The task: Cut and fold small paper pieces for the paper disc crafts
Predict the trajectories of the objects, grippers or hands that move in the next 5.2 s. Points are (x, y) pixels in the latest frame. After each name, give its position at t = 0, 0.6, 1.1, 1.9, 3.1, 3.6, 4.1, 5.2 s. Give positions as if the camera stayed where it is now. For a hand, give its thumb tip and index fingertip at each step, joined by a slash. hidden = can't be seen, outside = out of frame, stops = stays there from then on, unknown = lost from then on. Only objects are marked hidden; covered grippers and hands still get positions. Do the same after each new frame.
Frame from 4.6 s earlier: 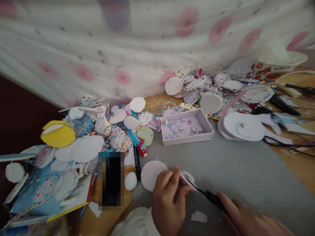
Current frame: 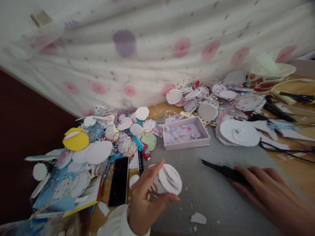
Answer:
layered paper disc craft with yellow tag: (165, 182) (193, 211) (197, 226) (188, 204) (164, 200) (179, 200) (175, 197) hidden
small white paper pieces: hidden hidden hidden hidden hidden (191, 209) (197, 213) (216, 196)
left hand: (177, 197)/(164, 163) outside/(195, 186) outside/(200, 197) outside/(187, 182) (153, 196)/(167, 179) (194, 215)/(193, 205) (184, 210)/(190, 209) (43, 160)/(44, 156)

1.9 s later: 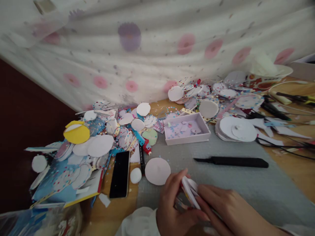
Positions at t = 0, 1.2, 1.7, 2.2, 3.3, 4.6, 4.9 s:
black utility knife: (235, 162) (235, 162) (235, 162) (235, 162) (235, 162) (217, 179) (211, 178)
layered paper disc craft with yellow tag: (188, 195) (165, 191) (179, 190) (176, 188) hidden (104, 138) (104, 138)
small white paper pieces: hidden hidden (194, 195) (199, 198) (216, 185) (191, 167) (191, 167)
left hand: (209, 228)/(188, 172) (157, 183)/(169, 169) (197, 198)/(194, 191) (187, 196)/(192, 194) (46, 148)/(47, 144) (186, 169)/(187, 170) (186, 168)/(188, 169)

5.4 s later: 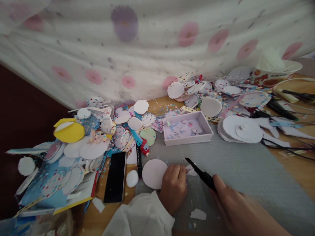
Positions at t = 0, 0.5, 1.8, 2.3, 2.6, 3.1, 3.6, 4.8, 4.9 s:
black utility knife: (208, 180) (242, 173) (238, 168) stops
small white paper pieces: (190, 170) (181, 164) (195, 196) (195, 196) (205, 205) (185, 193) (196, 195) (198, 193) (190, 189)
left hand: (182, 172)/(187, 172) (176, 167)/(181, 174) (189, 195)/(194, 203) (189, 195)/(194, 202) (195, 205)/(198, 199) (176, 173)/(190, 205) (192, 197)/(193, 215) unknown
right hand: (215, 189)/(209, 190) (239, 182)/(233, 178) (198, 206)/(200, 213) (197, 200)/(199, 211) (201, 198)/(200, 214) (206, 201)/(199, 200) (199, 199)/(204, 206) (209, 185)/(207, 193) (202, 197)/(204, 189)

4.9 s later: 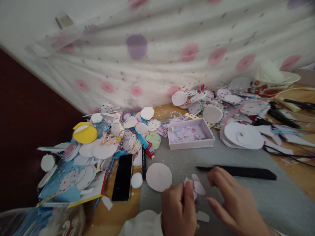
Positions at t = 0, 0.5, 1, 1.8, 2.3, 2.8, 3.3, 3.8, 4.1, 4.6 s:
small white paper pieces: (192, 187) (199, 195) (202, 194) (168, 177) (190, 190) (187, 176) (181, 169) (178, 168) (186, 171) (191, 167)
left hand: (191, 183)/(197, 205) (189, 193)/(198, 199) (198, 194)/(203, 195) (171, 166)/(176, 171) (187, 181)/(183, 204) (188, 169)/(186, 186) (186, 164)/(187, 176) (182, 168)/(180, 179) (183, 174)/(185, 166) (189, 177)/(185, 166)
right hand: (202, 192)/(205, 188) (197, 202)/(199, 210) (211, 195)/(200, 200) (192, 175)/(188, 175) (201, 207)/(186, 190) (191, 175)/(191, 182) (188, 168)/(191, 177) (193, 163)/(190, 167) (189, 164)/(191, 179) (195, 164)/(195, 175)

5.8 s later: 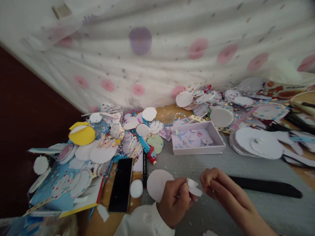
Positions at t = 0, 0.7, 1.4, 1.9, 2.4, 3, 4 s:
small white paper pieces: (194, 187) (192, 189) (210, 217) (204, 204) (202, 195) (192, 196) (217, 178)
left hand: (188, 183)/(192, 201) (197, 189)/(189, 199) (209, 218)/(204, 233) (206, 198)/(201, 221) (202, 189)/(200, 211) (205, 199)/(197, 202) (188, 127)/(187, 132)
right hand: (210, 179)/(207, 192) (201, 196)/(201, 205) (218, 209)/(212, 233) (204, 207)/(206, 213) (201, 191)/(203, 208) (201, 189)/(195, 196) (216, 181)/(208, 187)

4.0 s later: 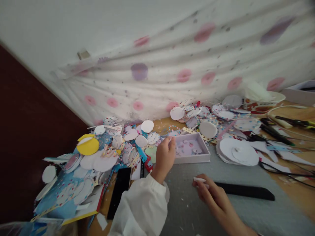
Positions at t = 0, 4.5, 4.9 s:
shallow pale pink box: (190, 148) (197, 179) (197, 185)
thick white paper disc: (177, 113) (144, 111) (143, 172)
dotted pink and white paper disc stack: (193, 112) (167, 116) (167, 164)
left hand: (177, 138)/(177, 142) (142, 112)/(142, 108) (147, 164)/(155, 148)
right hand: (199, 183)/(194, 190) (206, 181)/(210, 157) (198, 164)/(187, 165)

